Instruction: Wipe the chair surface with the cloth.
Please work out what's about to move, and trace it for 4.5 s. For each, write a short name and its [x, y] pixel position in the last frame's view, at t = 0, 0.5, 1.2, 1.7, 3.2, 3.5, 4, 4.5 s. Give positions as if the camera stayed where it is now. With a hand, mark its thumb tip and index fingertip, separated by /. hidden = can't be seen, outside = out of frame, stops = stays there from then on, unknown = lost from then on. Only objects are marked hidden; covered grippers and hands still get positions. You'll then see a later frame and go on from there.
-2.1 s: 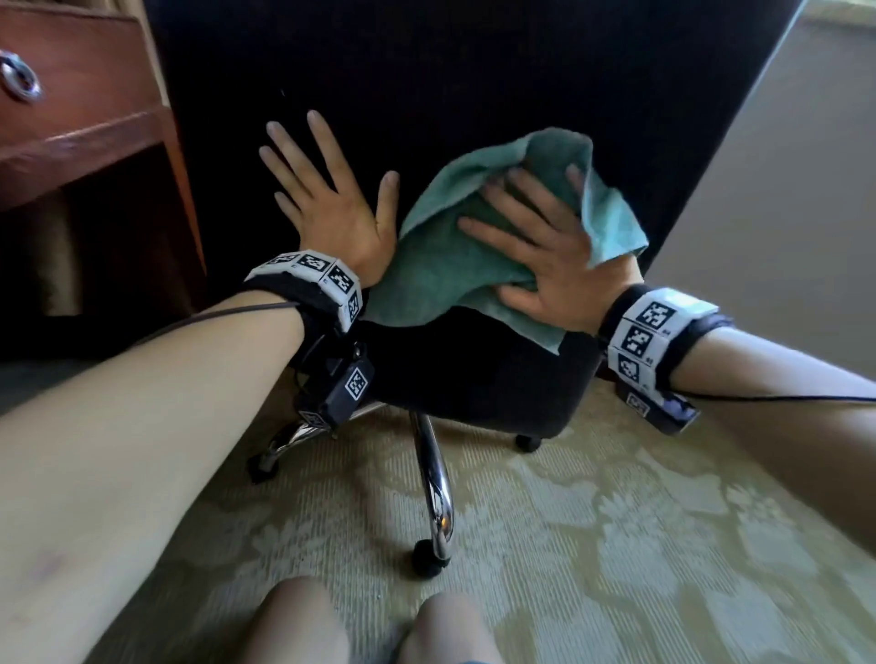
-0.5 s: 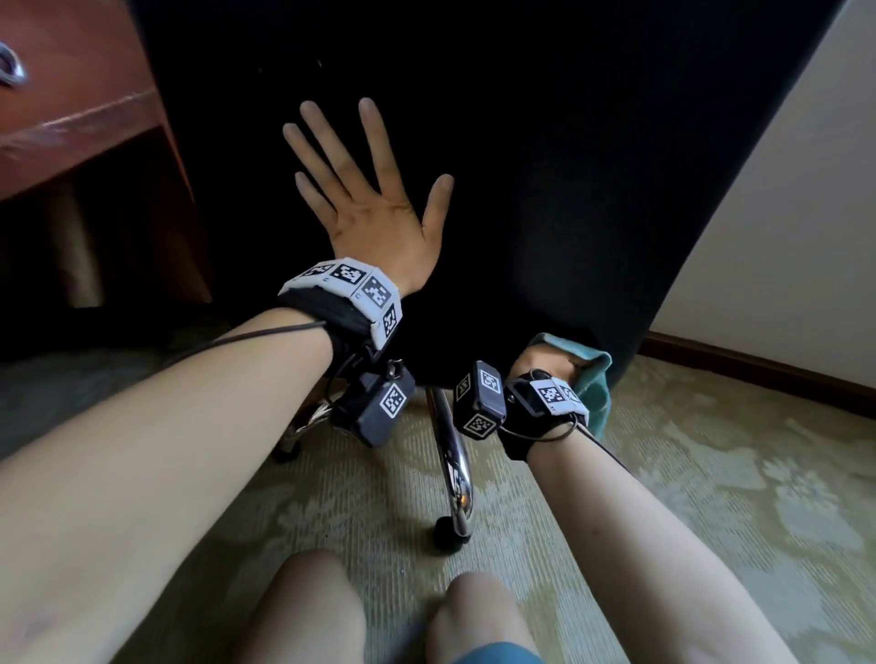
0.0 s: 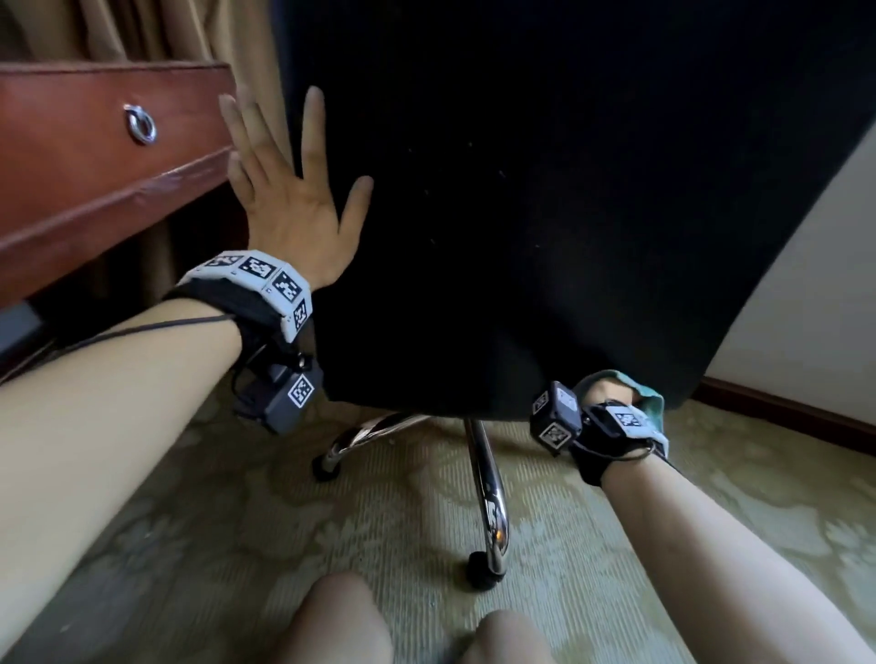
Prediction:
teal cleaning cloth: [597, 374] [557, 328] [453, 33] outside [656, 202] [683, 249] [675, 185] outside
left hand: [365, 178]/[305, 99] [402, 195]/[352, 101] [345, 110]/[290, 7] [306, 13]/outside [531, 161]/[562, 90] [496, 158]/[525, 88] [327, 95]/[229, 14] [276, 118]/[256, 49]

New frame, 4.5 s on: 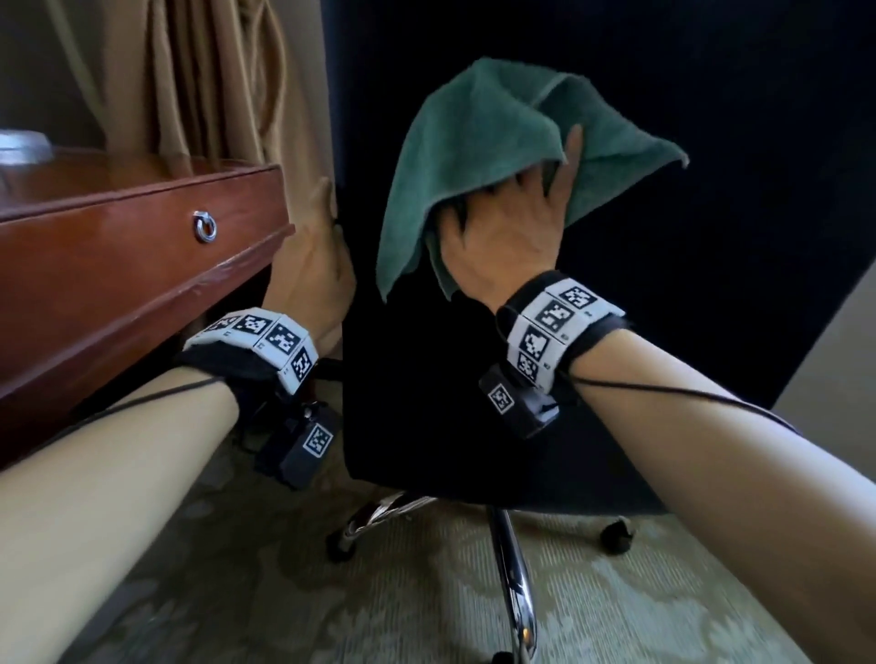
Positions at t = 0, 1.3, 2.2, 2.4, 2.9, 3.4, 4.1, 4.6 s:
teal cleaning cloth: [493, 144] [560, 443] [426, 273] [389, 366] [460, 273] [667, 248] [629, 333] [582, 386]
black swivel office chair: [582, 260] [582, 260] [567, 315] [561, 315] [619, 323] [586, 389] [702, 355] [598, 330]
left hand: [336, 239]/[323, 182] [413, 362]/[347, 317] [351, 395]/[358, 373] [354, 400]/[352, 383] [386, 417]/[400, 389] [515, 447]/[545, 447] [437, 401]/[444, 402] [436, 401]/[431, 379]
right hand: [442, 196]/[460, 147] [584, 478]/[569, 437] [402, 318]/[414, 260] [384, 400]/[379, 371] [455, 302]/[466, 245] [591, 304]/[640, 274] [618, 350]/[637, 335] [555, 398]/[569, 406]

